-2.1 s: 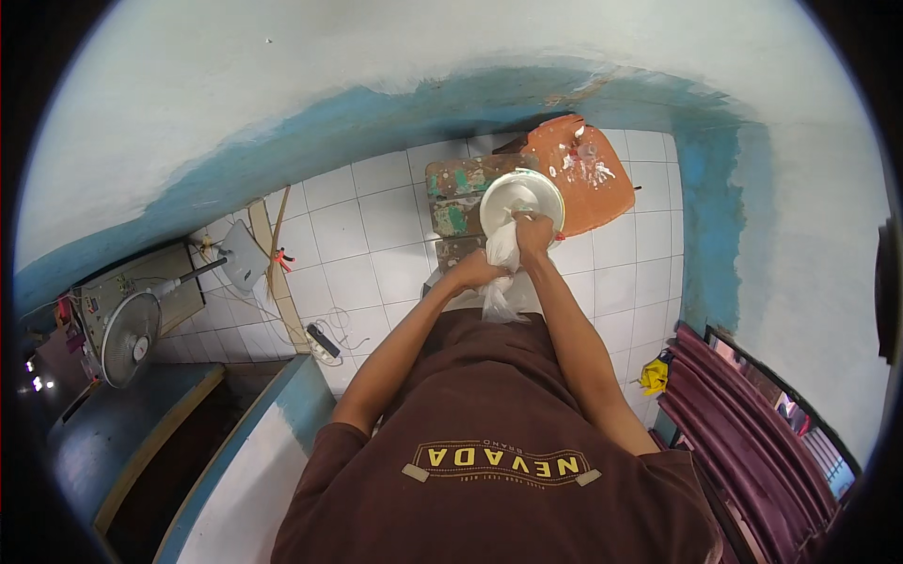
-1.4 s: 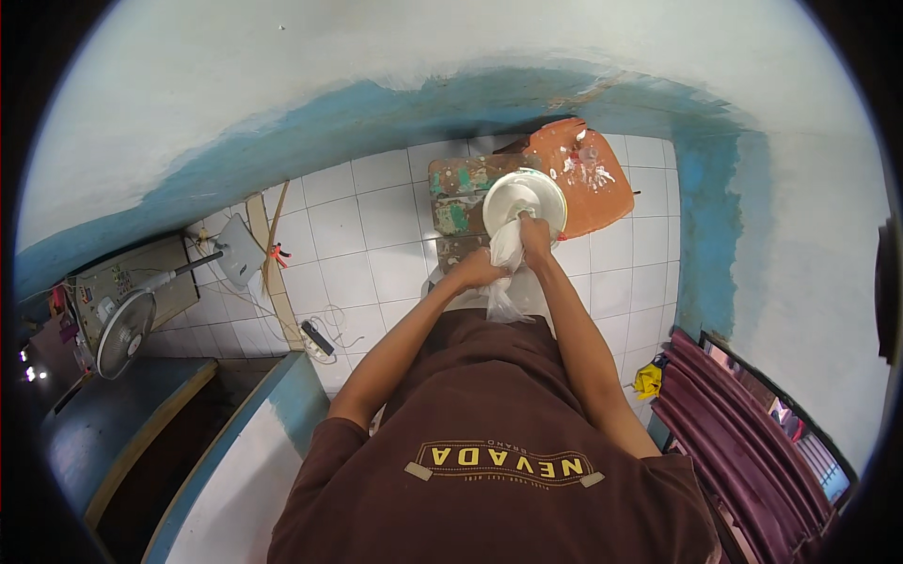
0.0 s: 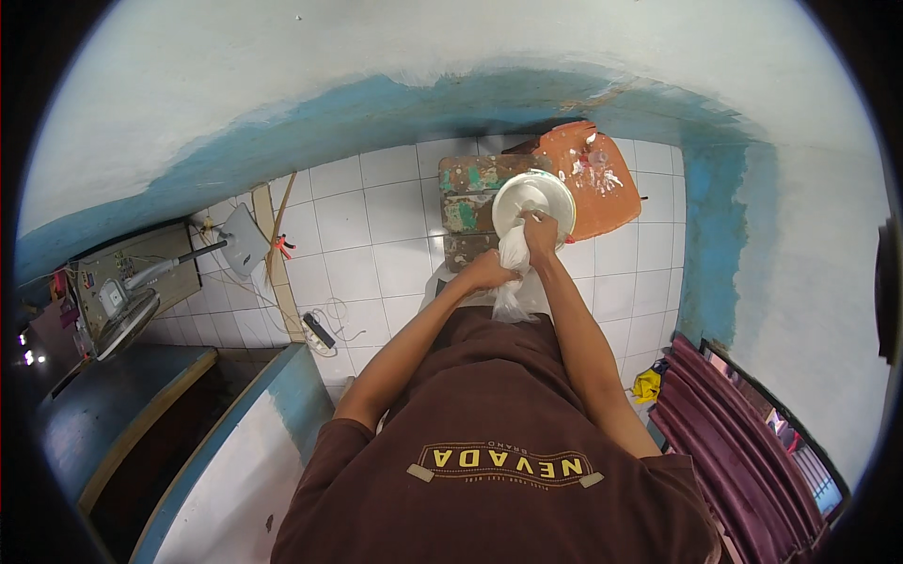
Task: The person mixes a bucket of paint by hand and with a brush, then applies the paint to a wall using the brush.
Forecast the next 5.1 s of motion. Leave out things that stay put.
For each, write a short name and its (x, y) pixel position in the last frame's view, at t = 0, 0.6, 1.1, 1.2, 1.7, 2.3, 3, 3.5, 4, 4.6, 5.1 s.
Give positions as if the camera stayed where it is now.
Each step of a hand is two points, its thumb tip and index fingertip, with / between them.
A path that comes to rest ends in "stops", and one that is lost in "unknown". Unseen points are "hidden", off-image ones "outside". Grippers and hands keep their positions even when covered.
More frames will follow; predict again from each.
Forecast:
plastic bag of white paint: (514, 251) (512, 250) (509, 252) (510, 251) (509, 247) (542, 238) (672, 255) (649, 196) (600, 181) (597, 185) (594, 189)
left hand: (517, 279)/(511, 266) (516, 278)/(512, 262) (508, 279)/(505, 262) (509, 278)/(506, 260) (508, 272)/(506, 255) (553, 254)/(552, 225) (649, 270)/(651, 238) (625, 216)/(622, 195) (582, 214)/(579, 202) (578, 223)/(574, 211) (576, 224)/(571, 213)
right hand: (521, 211)/(521, 212) (523, 207)/(522, 206) (529, 210)/(525, 213) (529, 211)/(524, 214) (529, 212)/(525, 211) (567, 229)/(569, 226) (691, 254)/(688, 250) (656, 198)/(648, 198) (594, 192)/(590, 193) (592, 202)/(593, 200) (598, 233)/(602, 224)

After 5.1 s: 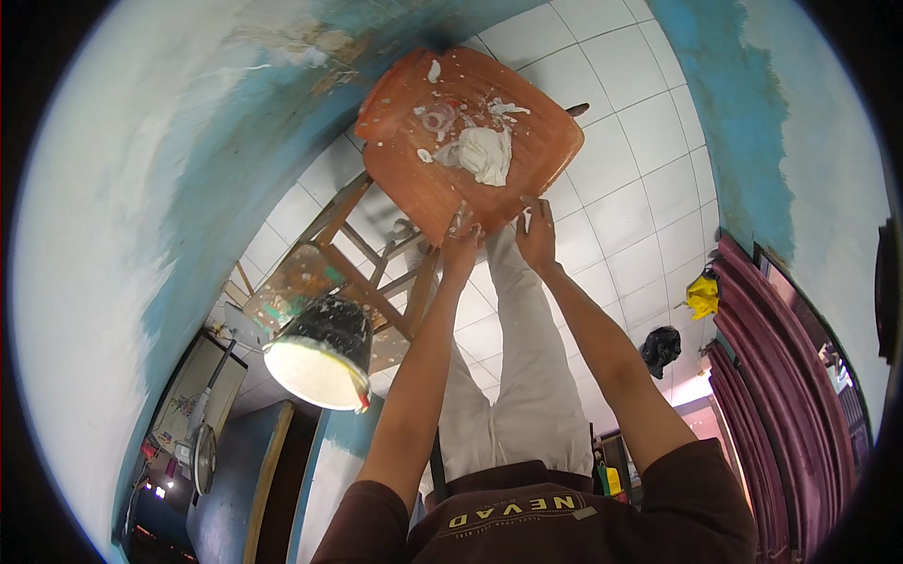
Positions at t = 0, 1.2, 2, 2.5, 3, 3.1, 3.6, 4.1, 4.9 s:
clear plastic bottle: (439, 120) (439, 120) (439, 120) (439, 120) (439, 120) (439, 120) (450, 136) (533, 350) (334, 433)
paintbrush with red handle: (360, 398) (367, 349) (361, 348) (346, 339) stops
left hand: (477, 225)/(468, 206) (315, 358)/(301, 333) (326, 351)/(297, 333) (360, 250)/(320, 223) (436, 173)/(417, 144) (434, 165)/(412, 132) (457, 164)/(441, 133) (510, 363)/(502, 316) (376, 435)/(360, 391)
right hand: (523, 215)/(525, 197) (378, 356)/(398, 331) (377, 368)/(388, 345) (499, 281)/(504, 269) (495, 165)/(497, 143) (474, 149)/(475, 117) (467, 153)/(468, 121) (525, 364)/(566, 328) (319, 466)/(308, 440)

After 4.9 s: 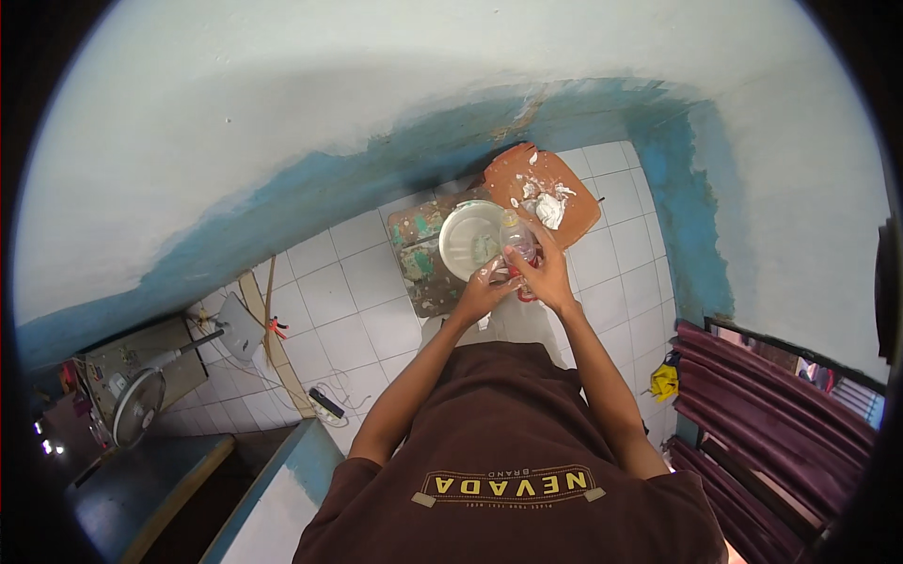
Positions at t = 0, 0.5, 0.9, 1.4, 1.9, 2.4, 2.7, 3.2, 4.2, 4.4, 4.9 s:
clear plastic bottle: (519, 243) (499, 255) (495, 258) stops
left hand: (520, 282)/(512, 255) (507, 290)/(507, 272) (505, 294)/(507, 277) (502, 293)/(506, 280) (501, 292)/(504, 280) (502, 293)/(505, 279) (503, 292)/(506, 278) (503, 291)/(507, 278) stops
right hand: (510, 252)/(520, 223) (489, 264)/(498, 235) (486, 267)/(496, 239) (483, 268)/(492, 240) stops

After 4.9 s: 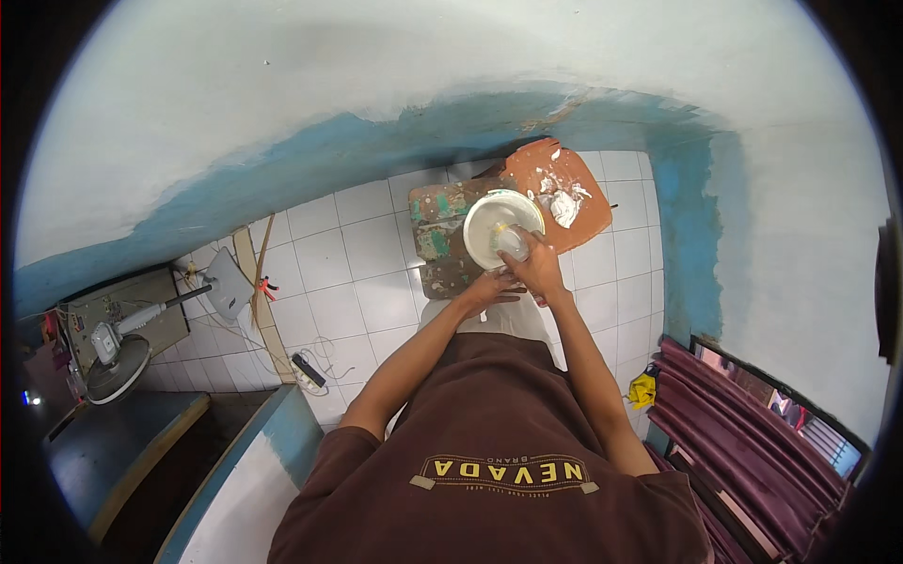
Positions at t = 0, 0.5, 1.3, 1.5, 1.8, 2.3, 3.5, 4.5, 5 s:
clear plastic bottle: (514, 245) (514, 243) (600, 227) (605, 214) (585, 194) (557, 181) stops
left hand: (521, 277)/(524, 267) (521, 274)/(523, 264) (579, 246)/(579, 222) (587, 225)/(590, 207) (572, 195)/(573, 192) (553, 166)/(550, 170) (464, 247)/(448, 221) (473, 238)/(470, 203) (475, 238)/(472, 202)
right hand: (504, 254)/(515, 227) (505, 252)/(516, 223) (590, 237)/(601, 216) (601, 228)/(613, 207) (583, 203)/(588, 187) (554, 185)/(558, 170) (540, 253)/(543, 242) (501, 245)/(499, 232) (518, 246)/(513, 237)

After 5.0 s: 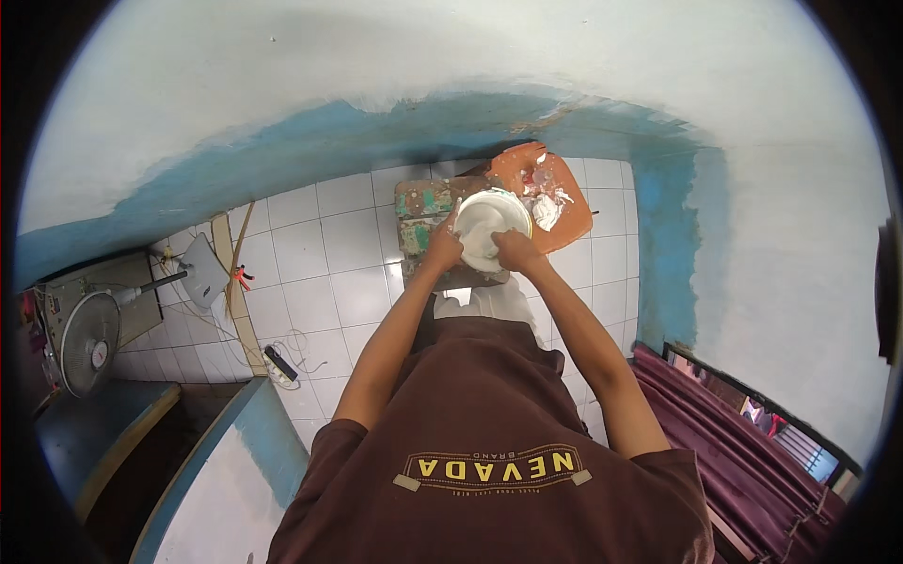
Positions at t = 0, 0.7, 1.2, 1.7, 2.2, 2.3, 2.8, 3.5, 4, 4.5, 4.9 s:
paintbrush with red handle: (492, 240) (498, 233) (489, 216) (476, 231) (491, 249) (484, 251) (499, 220) (496, 211) (479, 237) (492, 229) (490, 214)
right hand: (500, 245)/(496, 236) (502, 240)/(498, 231) (488, 226)/(482, 212) (480, 244)/(479, 235) (497, 254)/(497, 246) (488, 257)/(489, 250) (498, 232)/(500, 223) (494, 220)/(498, 214) (474, 243)/(480, 240) (493, 243)/(497, 239) (485, 224)/(491, 221)

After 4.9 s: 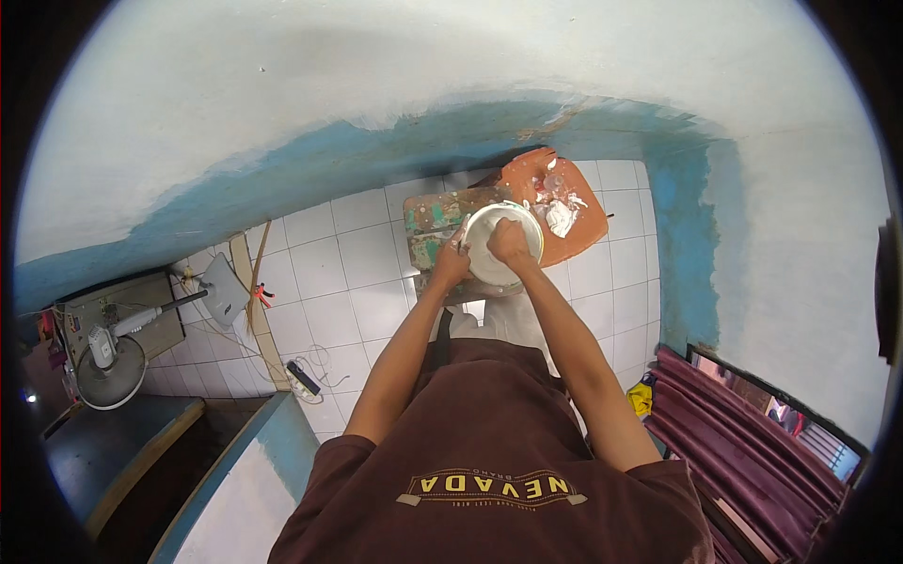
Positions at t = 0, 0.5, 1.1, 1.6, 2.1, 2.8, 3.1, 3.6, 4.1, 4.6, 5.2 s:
paint bucket: (502, 243) (500, 242) (499, 245) (509, 234) (536, 251) (599, 277) (612, 278) (628, 292) (637, 293) (634, 290) (629, 285)
paintbrush with red handle: (499, 226) (484, 256) (506, 251) (519, 232) (531, 240) (594, 270) (625, 292) (630, 283) (643, 287) (623, 296) (619, 307)
left hand: (467, 243)/(466, 219) (470, 246)/(462, 217) (472, 254)/(466, 239) (481, 252)/(474, 229) (501, 264)/(495, 226) (571, 289)/(566, 255) (588, 294)/(579, 263) (605, 308)/(601, 276) (613, 307)/(608, 274) (610, 304)/(607, 269) (606, 301)/(600, 267)
right hand: (495, 236)/(501, 232) (486, 262)/(491, 258) (504, 259)/(507, 260) (518, 240)/(520, 240) (538, 260)/(526, 244) (601, 287)/(591, 277) (631, 305)/(628, 299) (633, 300)/(627, 292) (647, 300)/(645, 296) (627, 305)/(626, 306) (629, 314)/(625, 308)

